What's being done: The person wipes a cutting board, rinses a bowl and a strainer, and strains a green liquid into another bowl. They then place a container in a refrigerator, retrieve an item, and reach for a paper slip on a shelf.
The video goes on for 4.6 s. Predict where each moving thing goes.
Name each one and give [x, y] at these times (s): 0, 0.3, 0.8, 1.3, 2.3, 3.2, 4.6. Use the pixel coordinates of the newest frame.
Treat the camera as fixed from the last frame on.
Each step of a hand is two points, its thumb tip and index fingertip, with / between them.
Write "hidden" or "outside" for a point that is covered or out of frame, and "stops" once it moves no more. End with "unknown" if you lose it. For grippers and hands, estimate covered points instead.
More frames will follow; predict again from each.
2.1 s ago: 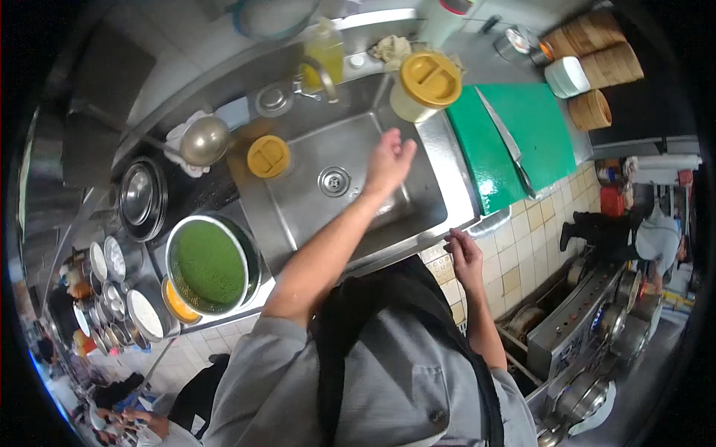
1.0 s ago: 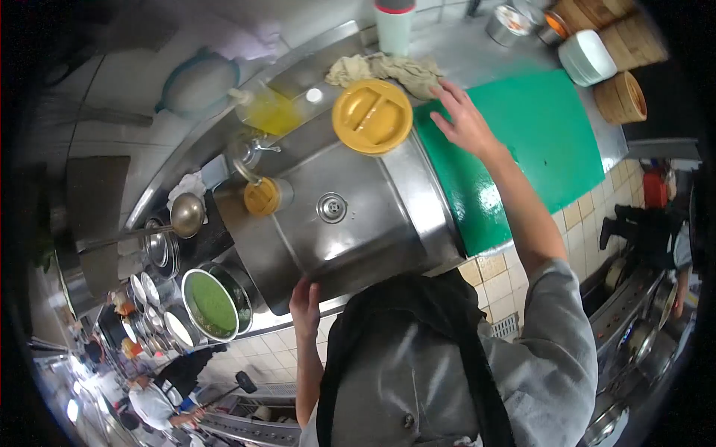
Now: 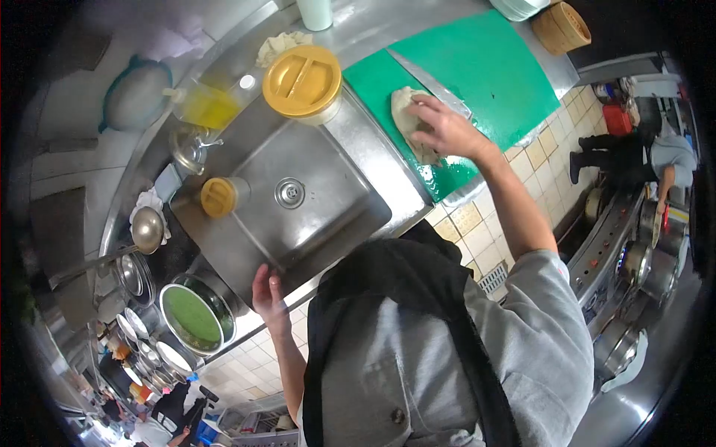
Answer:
beige cleaning cloth: [412, 123] [424, 125] [424, 125] [424, 125] [477, 83] [431, 116] [330, 266]
black-handled chef's knife: [445, 97] [445, 98] [464, 126] [540, 211] [565, 210] [563, 214] [464, 75]
left hand: [272, 275]/[263, 264] [308, 245]/[295, 224] [308, 235]/[301, 216] [438, 139]/[387, 114] [492, 90]/[488, 68] [448, 127]/[455, 110] [326, 266]/[316, 258]
right hand: [418, 127]/[412, 105] [480, 141]/[480, 117] [490, 180]/[493, 165] [528, 257]/[532, 249] [547, 249]/[550, 240] [542, 253]/[547, 244] [497, 120]/[493, 102]

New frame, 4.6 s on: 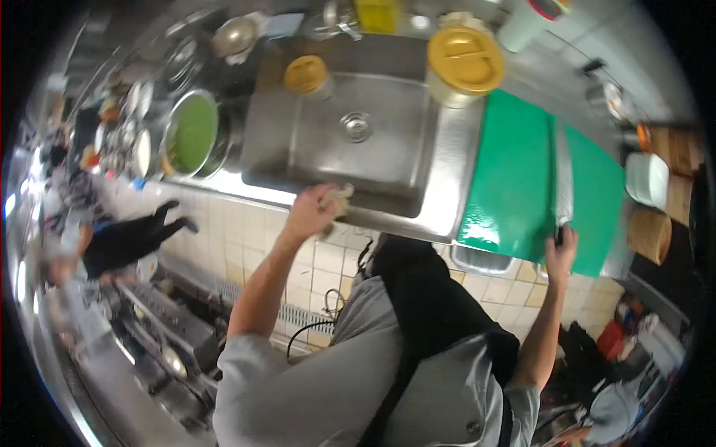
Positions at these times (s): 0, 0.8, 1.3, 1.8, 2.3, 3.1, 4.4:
beige cleaning cloth: [335, 205] [537, 204] stops
black-handled chef's knife: [563, 184] [562, 170] stops
translucent plastic pitcher: [454, 83] [454, 83] [454, 83] [454, 83] [454, 83] [454, 83] [370, 158]
round yellow lid: [465, 59] [465, 59] [465, 59] [465, 59] [465, 59] [465, 59] [372, 148]
left hand: [339, 198]/[336, 185] [409, 242]/[400, 210] [405, 246]/[396, 215] [338, 201]/[349, 194] [345, 120]/[352, 115] [495, 104]/[499, 89] [360, 147]/[357, 148]
right hand: [553, 236]/[564, 221] [520, 310]/[522, 303] [499, 294]/[500, 283] [399, 210]/[399, 203] [413, 221]/[415, 213] [511, 276]/[509, 270] [486, 272]/[499, 259]

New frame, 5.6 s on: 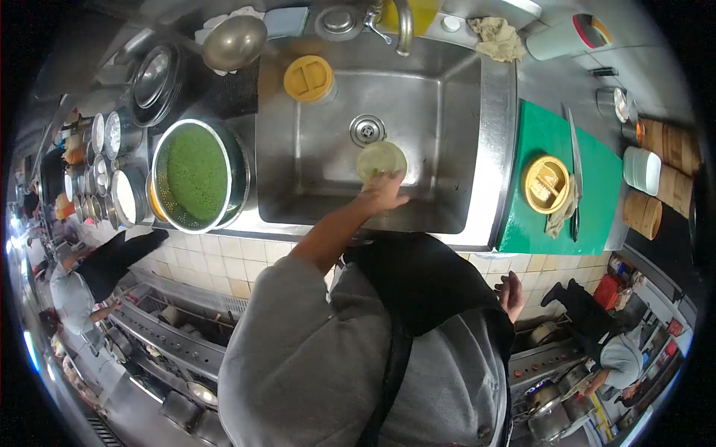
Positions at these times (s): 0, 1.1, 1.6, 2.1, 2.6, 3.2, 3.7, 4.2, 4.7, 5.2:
translucent plastic pitcher: [381, 163] [434, 161] [374, 114] [373, 121] stops
perforated steel strainer bowl: [191, 175] [191, 175] [191, 175] [191, 175] [192, 176] [134, 192] [245, 165] [453, 206] [503, 310] [507, 249]
left hand: [404, 188]/[399, 174] [412, 147]/[414, 147] [377, 136]/[386, 129] [310, 204]/[322, 196] [170, 224]/[182, 222] [134, 247]/[142, 240] [195, 228]/[208, 224] [396, 210]/[400, 202] [470, 255]/[483, 216] [435, 248]/[449, 219]
right hand: [506, 282]/[509, 271] [502, 269]/[504, 257] [500, 271]/[502, 261] [484, 249]/[486, 237] [438, 211]/[437, 199] [450, 223]/[450, 211] [429, 230]/[433, 211] [465, 280]/[476, 253] [485, 340]/[487, 334] [517, 264]/[520, 260]

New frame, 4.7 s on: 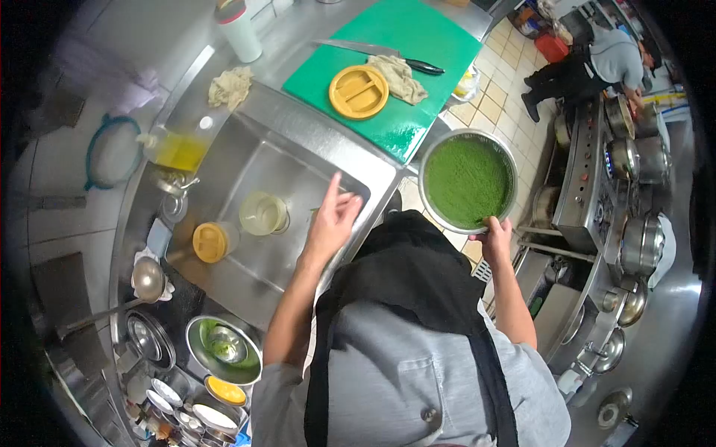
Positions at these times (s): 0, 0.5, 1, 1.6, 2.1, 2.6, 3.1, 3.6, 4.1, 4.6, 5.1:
perforated steel strainer bowl: [468, 181] [435, 143] [439, 160] [437, 163] [439, 151] [440, 151] [440, 148] [437, 150] [437, 150] [440, 151] [472, 154]
left hand: [362, 203]/[339, 174] [375, 221]/[352, 198] [371, 224]/[356, 205] [370, 220]/[357, 202] [369, 220]/[356, 203] [369, 220]/[357, 201] [369, 218]/[359, 199] [371, 221]/[359, 200] [372, 217]/[355, 199] [377, 218]/[352, 206] [381, 217]/[351, 207]
right hand: [488, 213]/[487, 207] [453, 139]/[452, 134] [434, 126]/[432, 123] [434, 129]/[432, 123] [430, 119]/[428, 113] [430, 116]/[426, 112] [437, 120]/[429, 115] [455, 133]/[455, 134] [452, 140]/[448, 134] [461, 145]/[458, 142] [500, 151]/[498, 147]

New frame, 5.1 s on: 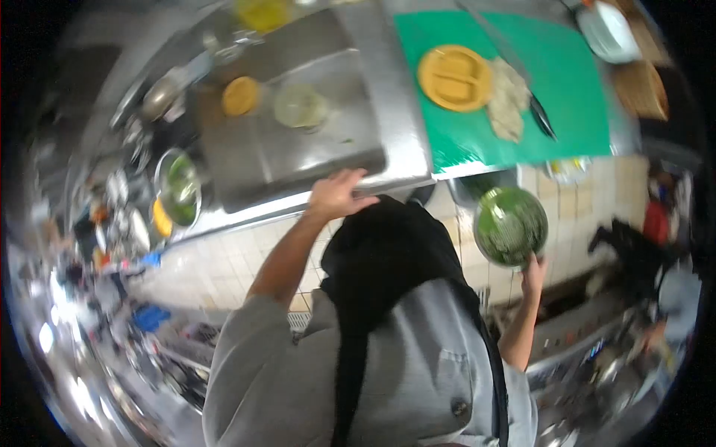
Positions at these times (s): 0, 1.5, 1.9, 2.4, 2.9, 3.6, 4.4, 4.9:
translucent plastic pitcher: [300, 106] [300, 106] [300, 106] [300, 106] [300, 106] [300, 106] [279, 126] [232, 163]
perforated steel strainer bowl: [510, 226] [513, 216] [501, 186] [486, 185] [490, 189] [510, 198] [432, 147] [298, 107]
left hand: [375, 200]/[363, 168] [491, 224]/[494, 210] [484, 167]/[500, 138] [497, 164]/[503, 124] [494, 164]/[499, 121] [489, 170]/[493, 121] [287, 150]/[291, 150] [245, 50]/[257, 50]
right hand: [532, 250]/[535, 245] [501, 250]/[507, 241] [499, 204]/[501, 210] [497, 171]/[498, 163] [503, 190]/[499, 187] [531, 210]/[528, 204] [450, 207]/[476, 173] [304, 109]/[311, 108]

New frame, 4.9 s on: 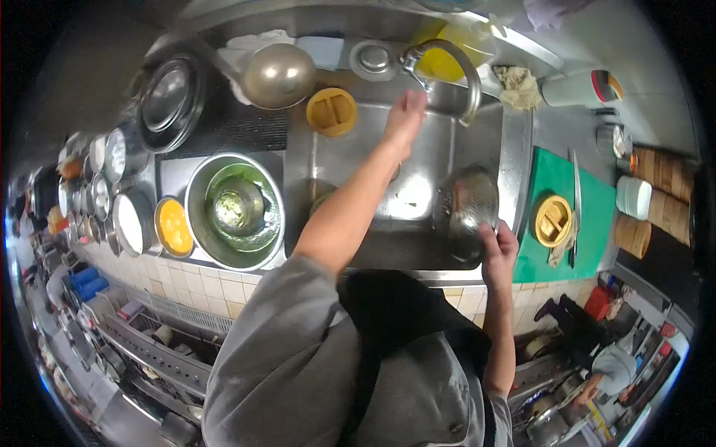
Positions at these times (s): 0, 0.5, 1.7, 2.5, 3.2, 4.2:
perforated steel strainer bowl: [470, 212] [436, 175] [424, 165] [393, 133] [427, 162] [446, 157]
left hand: [422, 94]/[417, 93] [475, 139]/[468, 130] [433, 122]/[443, 130] [428, 154]/[427, 124] [439, 158]/[441, 156] [458, 143]/[458, 136]
right hand: [485, 225]/[482, 222] [445, 175]/[443, 176] [430, 128]/[428, 129] [444, 126]/[451, 117] [451, 187]/[448, 178] [458, 198]/[455, 189]

